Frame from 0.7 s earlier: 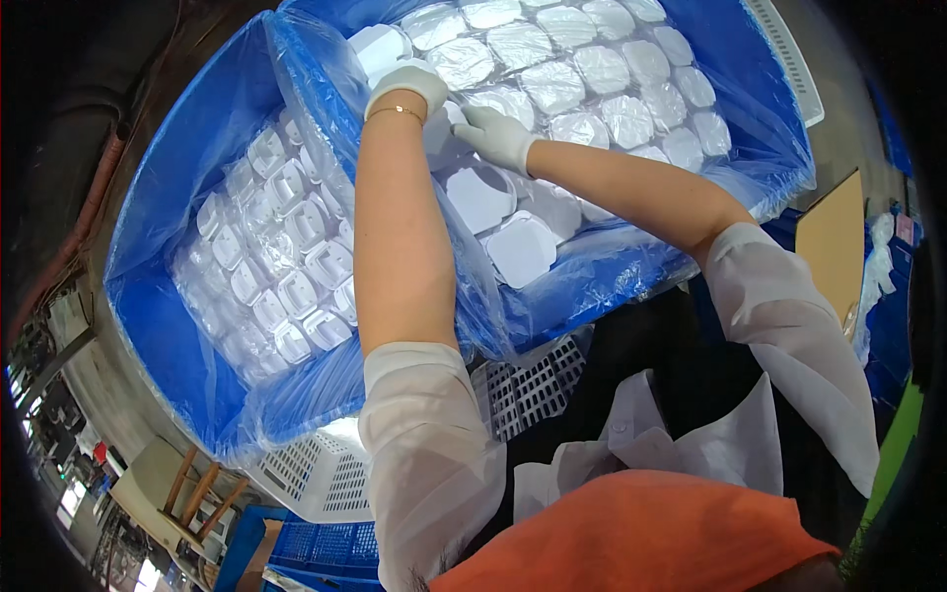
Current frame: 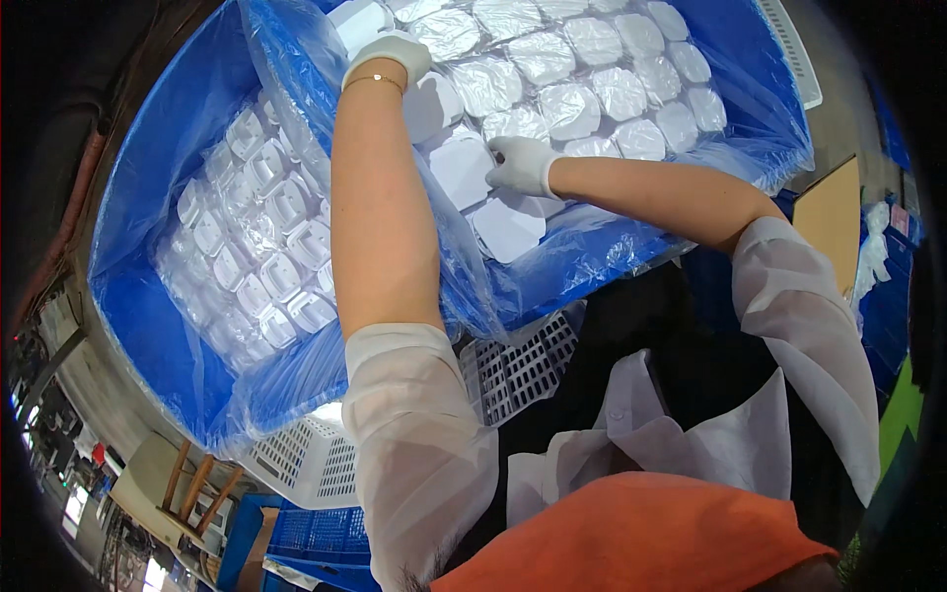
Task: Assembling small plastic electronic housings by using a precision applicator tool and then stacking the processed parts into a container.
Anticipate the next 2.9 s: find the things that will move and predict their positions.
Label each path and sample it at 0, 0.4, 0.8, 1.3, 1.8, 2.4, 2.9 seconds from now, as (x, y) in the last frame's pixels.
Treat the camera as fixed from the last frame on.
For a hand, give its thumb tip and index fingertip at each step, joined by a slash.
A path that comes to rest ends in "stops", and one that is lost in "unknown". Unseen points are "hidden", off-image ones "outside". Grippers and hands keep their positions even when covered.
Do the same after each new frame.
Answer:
left hand: (415, 57)/(411, 63) (412, 54)/(406, 64) (426, 51)/(400, 68) (418, 53)/(408, 59) (429, 52)/(401, 64) (391, 44)/(372, 51) (560, 147)/(536, 115)
right hand: (487, 179)/(494, 157) (501, 188)/(514, 176) (498, 222)/(504, 203) (521, 237)/(497, 197) (515, 227)/(501, 189) (720, 292)/(724, 272) (664, 369)/(672, 353)

